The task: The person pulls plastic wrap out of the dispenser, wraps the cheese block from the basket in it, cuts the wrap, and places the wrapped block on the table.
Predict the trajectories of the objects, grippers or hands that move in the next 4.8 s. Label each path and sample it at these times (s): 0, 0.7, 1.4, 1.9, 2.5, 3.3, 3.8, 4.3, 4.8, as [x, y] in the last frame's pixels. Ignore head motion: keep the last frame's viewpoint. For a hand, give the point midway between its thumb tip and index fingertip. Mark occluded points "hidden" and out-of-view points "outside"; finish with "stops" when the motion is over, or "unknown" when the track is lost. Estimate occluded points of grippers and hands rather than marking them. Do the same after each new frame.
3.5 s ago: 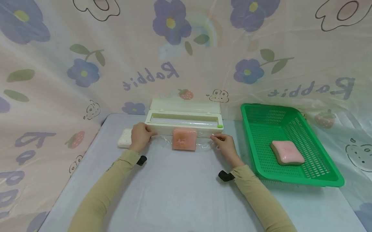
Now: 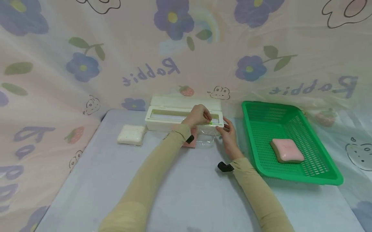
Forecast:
pink cheese block: [187, 138] [187, 138] [187, 138] [187, 138] [187, 138] [187, 138] [187, 138] [184, 137] [187, 146]
clear plastic wrap sheet: [189, 137] [189, 137] [189, 137] [189, 137] [189, 137] [185, 136] [185, 137] [184, 137] [186, 145]
green sliding cutter: [211, 122] [188, 121] [181, 120] [161, 119] [148, 119] stops
left hand: [212, 122] [190, 120] [182, 120] [162, 119] [149, 119] [149, 122] [159, 130] [163, 134] [162, 141]
right hand: [222, 122] [222, 122] [222, 122] [222, 122] [222, 123] [225, 127] [219, 136] [209, 133] [213, 143]

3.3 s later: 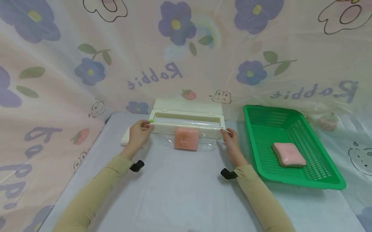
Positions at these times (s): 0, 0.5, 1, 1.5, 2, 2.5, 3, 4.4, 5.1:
pink cheese block: [187, 139] [187, 139] [186, 139] [189, 148] [189, 154] [189, 154] [190, 154] [190, 158] [190, 159]
clear plastic wrap sheet: [187, 138] [187, 139] [186, 139] [188, 148] [189, 154] [189, 154] [190, 155] [190, 164] [190, 164]
left hand: [152, 124] [161, 132] [165, 136] [164, 143] [163, 148] [162, 159] [181, 159] [176, 154] [177, 155]
right hand: [227, 130] [221, 139] [211, 136] [214, 146] [220, 153] [208, 136] [199, 135] [207, 158] [209, 159]

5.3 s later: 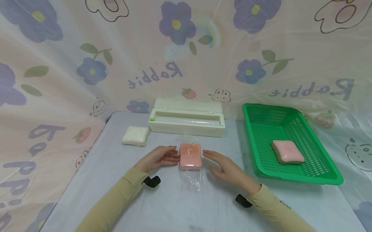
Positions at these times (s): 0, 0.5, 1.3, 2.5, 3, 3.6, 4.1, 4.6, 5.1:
clear plastic wrap sheet: [191, 162] [191, 162] [191, 162] [190, 158] [189, 154] stops
right hand: [208, 162] [204, 174] [188, 183] [189, 177] [189, 162] [191, 155] [196, 150] [197, 175] [192, 175]

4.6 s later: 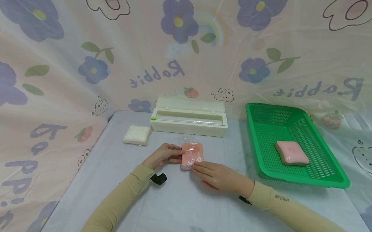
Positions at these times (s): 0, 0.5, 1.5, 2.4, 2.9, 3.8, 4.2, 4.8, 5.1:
clear plastic wrap sheet: [192, 153] [193, 153] [193, 154] [192, 154] [191, 154] [191, 159] stops
left hand: [184, 152] [184, 152] [184, 153] [183, 144] [180, 159] [181, 140] [181, 143] [177, 152] [179, 150]
right hand: [198, 176] [193, 176] [193, 167] [206, 166] [212, 154] [215, 154] [211, 152] [207, 148] [207, 160]

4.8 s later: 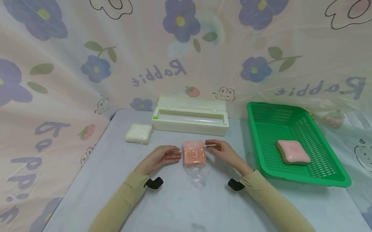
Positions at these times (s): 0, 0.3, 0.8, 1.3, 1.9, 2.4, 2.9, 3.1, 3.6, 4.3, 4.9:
clear plastic wrap sheet: [195, 160] [195, 158] [195, 158] [195, 158] [195, 157] [195, 154] stops
left hand: [179, 151] [181, 149] [185, 148] stops
right hand: [208, 147] [208, 159] [200, 177] [198, 182] [198, 179] [195, 172] [195, 157] [195, 155] [197, 150] [202, 145] [192, 168]

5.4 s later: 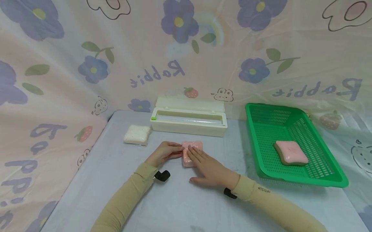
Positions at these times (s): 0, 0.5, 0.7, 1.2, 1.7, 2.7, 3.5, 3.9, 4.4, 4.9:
pink cheese block: [193, 154] [193, 152] [190, 148] [167, 152] [144, 156] [132, 155] [135, 156] stops
clear plastic wrap sheet: [193, 154] [193, 153] [190, 148] [167, 152] [144, 156] [132, 155] [135, 156] stops
left hand: [184, 149] [185, 146] [182, 143] [157, 141] [133, 146] [117, 144] [140, 131] [157, 125] [165, 118] [168, 112]
right hand: [191, 167] [195, 157] [195, 153] [178, 154] [159, 156] [147, 158] [179, 141] [199, 127] [216, 115] [221, 117]

